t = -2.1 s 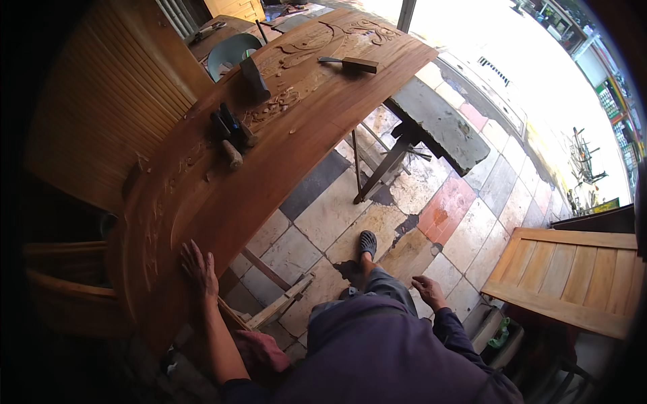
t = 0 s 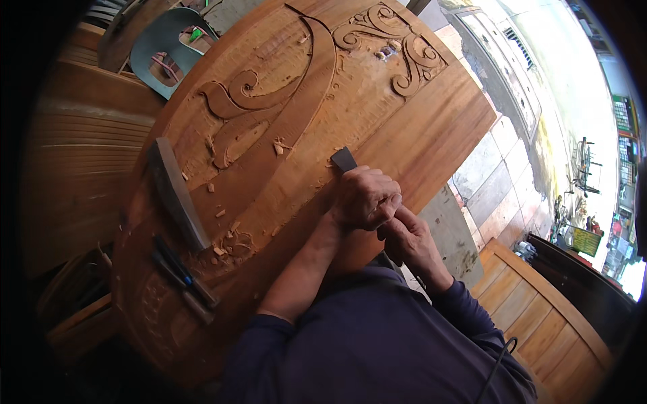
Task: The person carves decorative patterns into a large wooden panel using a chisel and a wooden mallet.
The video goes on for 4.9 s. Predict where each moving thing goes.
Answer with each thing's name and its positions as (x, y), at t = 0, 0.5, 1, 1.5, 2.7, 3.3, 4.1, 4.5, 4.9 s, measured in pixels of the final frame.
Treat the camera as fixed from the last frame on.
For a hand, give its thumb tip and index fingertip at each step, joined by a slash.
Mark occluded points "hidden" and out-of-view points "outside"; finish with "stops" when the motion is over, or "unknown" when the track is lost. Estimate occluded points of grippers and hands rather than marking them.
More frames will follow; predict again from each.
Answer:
wide flat chisel with wooden handle: (347, 164) (342, 160) (344, 152) (342, 150) (340, 144) (336, 142) (330, 148) (331, 147) (341, 141)
left hand: (397, 196)/(387, 195) (390, 184)/(386, 190) (391, 178)/(385, 184) (390, 175)/(379, 184) (389, 167)/(378, 176) (388, 164)/(374, 174) (381, 181)/(373, 185) (382, 181)/(374, 185) (398, 169)/(386, 176)
right hand: (385, 208)/(376, 215) (385, 205)/(372, 202) (391, 202)/(382, 191) (425, 222)/(404, 218) (414, 204)/(395, 199) (418, 215)/(400, 207) (373, 204)/(368, 188) (376, 204)/(371, 189) (390, 192)/(381, 189)

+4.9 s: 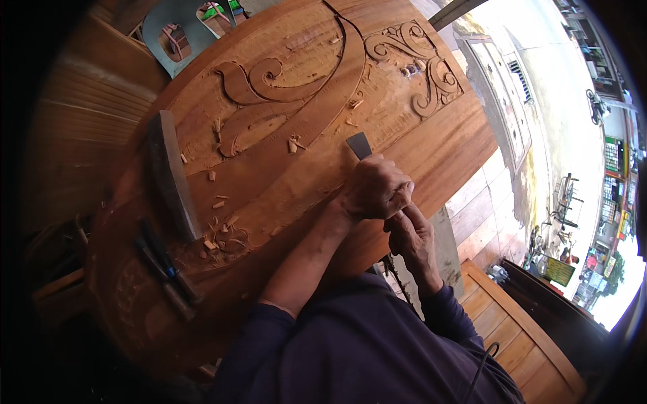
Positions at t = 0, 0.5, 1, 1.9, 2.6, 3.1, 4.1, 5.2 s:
wide flat chisel with wooden handle: (361, 149) (346, 144) (349, 149) (366, 135) (364, 150) (360, 151) (366, 138) (363, 139)
left hand: (409, 185)/(395, 190) (394, 183)/(384, 185) (398, 179)/(386, 186) (414, 174)/(402, 178) (412, 188)/(402, 192) (409, 189)/(400, 194) (413, 179)/(403, 181) (413, 173)/(406, 178)
right hand: (397, 207)/(386, 203) (386, 202)/(376, 188) (392, 200)/(382, 189) (404, 194)/(393, 185) (408, 207)/(398, 193) (405, 211)/(397, 197) (407, 197)/(398, 184) (409, 198)/(399, 185)

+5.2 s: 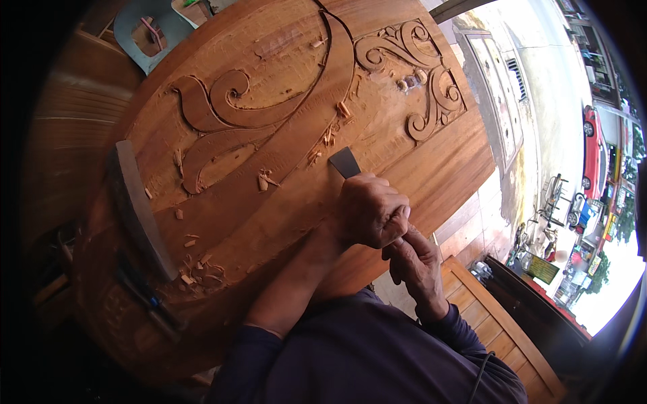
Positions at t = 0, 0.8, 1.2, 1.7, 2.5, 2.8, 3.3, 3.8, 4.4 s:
wide flat chisel with wooden handle: (347, 166) (396, 202) (311, 199) (312, 197) (319, 187) (340, 149) (327, 173) (334, 168) (331, 169)
left hand: (402, 211)/(393, 214) (283, 226)/(272, 189) (363, 254)/(348, 252) (360, 246)/(349, 245) (368, 238)/(360, 237) (387, 205)/(376, 205) (380, 222)/(370, 223) (385, 205)/(370, 209) (384, 210)/(367, 215)
right hand: (395, 238)/(385, 218) (404, 266)/(393, 232) (345, 272)/(333, 270) (348, 261)/(337, 247) (355, 256)/(344, 242) (376, 223)/(361, 219) (374, 238)/(359, 230) (420, 255)/(391, 243) (430, 272)/(406, 260)

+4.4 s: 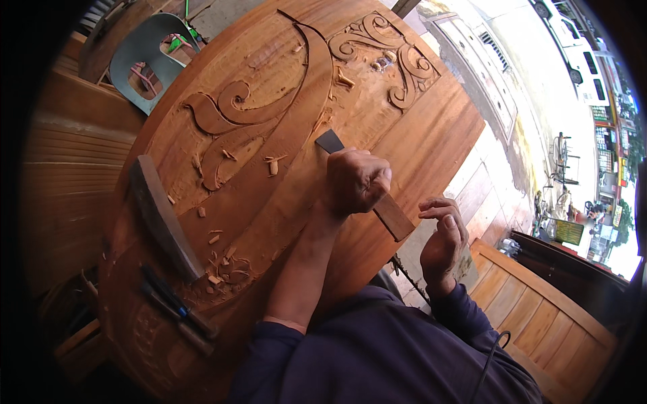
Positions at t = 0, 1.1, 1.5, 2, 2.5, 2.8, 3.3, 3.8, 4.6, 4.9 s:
wide flat chisel with wooden handle: (333, 144) (331, 137) (333, 129) (331, 130) (330, 180) (321, 168) (320, 160) (327, 137) (323, 148) (322, 149)
left hand: (387, 169)/(374, 180) (385, 151)/(377, 164) (388, 150)/(379, 162) (381, 140)/(376, 155) (401, 217)/(385, 196) (377, 201)/(362, 207) (378, 191)/(367, 196) (392, 161)/(382, 164) (385, 169)/(374, 177) (383, 158)/(374, 171)
right hand: (446, 218)/(421, 215) (439, 188)/(408, 188) (443, 172)/(411, 173) (427, 146)/(412, 152) (380, 236)/(373, 226) (369, 225)/(358, 217) (373, 214)/(362, 204) (391, 181)/(380, 173) (384, 188)/(371, 183) (456, 197)/(426, 194)

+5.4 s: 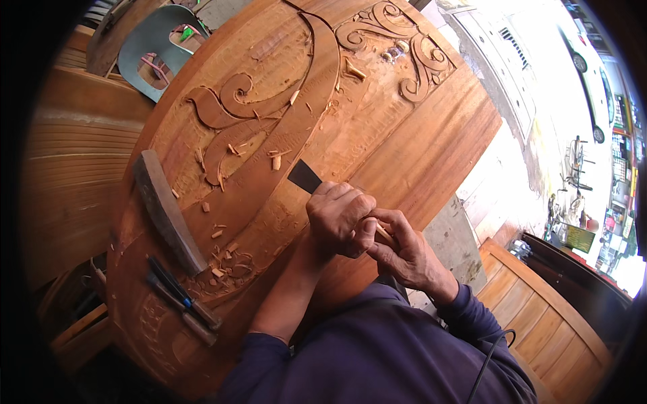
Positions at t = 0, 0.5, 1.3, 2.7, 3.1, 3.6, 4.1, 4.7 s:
wide flat chisel with wooden handle: (307, 179) (321, 169) (324, 143) (314, 170) (427, 164) (366, 214) (347, 182) (347, 182)
left hand: (379, 214)/(366, 210) (384, 195)/(368, 203) (390, 159)/(380, 168) (388, 211)/(390, 190) (303, 124)/(308, 92) (362, 200)/(352, 168) (402, 220)/(386, 222) (400, 215)/(385, 219)
right hand: (371, 240)/(369, 228) (376, 219)/(367, 211) (391, 184)/(381, 174) (386, 228)/(377, 207) (448, 209)/(446, 186) (401, 251)/(392, 226) (392, 244)/(382, 242) (443, 258)/(421, 250)

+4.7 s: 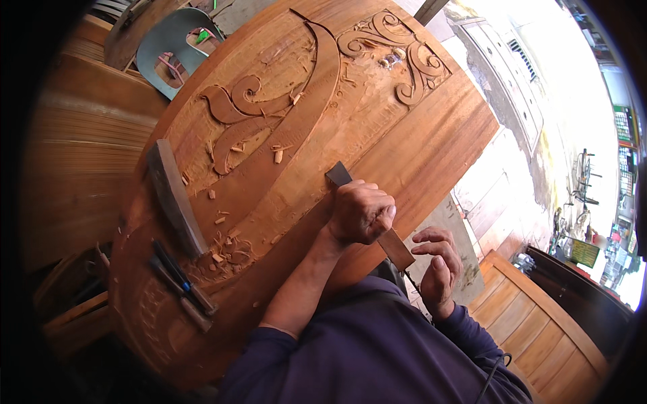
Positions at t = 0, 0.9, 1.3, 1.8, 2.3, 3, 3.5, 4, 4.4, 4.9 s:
wide flat chisel with wooden handle: (342, 177) (341, 180) (344, 160) (344, 168) (340, 165) (332, 171) (332, 173) (420, 164) (381, 202) (343, 117)
left hand: (391, 209)/(378, 213) (388, 214)/(377, 218) (390, 194)/(378, 201) (395, 196)/(383, 204) (392, 188)/(381, 197) (381, 196)/(371, 204) (383, 193)/(372, 202) (375, 190)/(391, 168) (372, 176)/(370, 147) (396, 148)/(380, 159)
right hand: (431, 251)/(412, 244) (386, 237)/(387, 223) (385, 215)/(389, 207) (391, 223)/(395, 216) (391, 215)/(393, 213) (381, 221)/(382, 216) (381, 219)/(382, 214) (431, 219)/(434, 196) (400, 224)/(395, 204) (393, 171)/(381, 167)

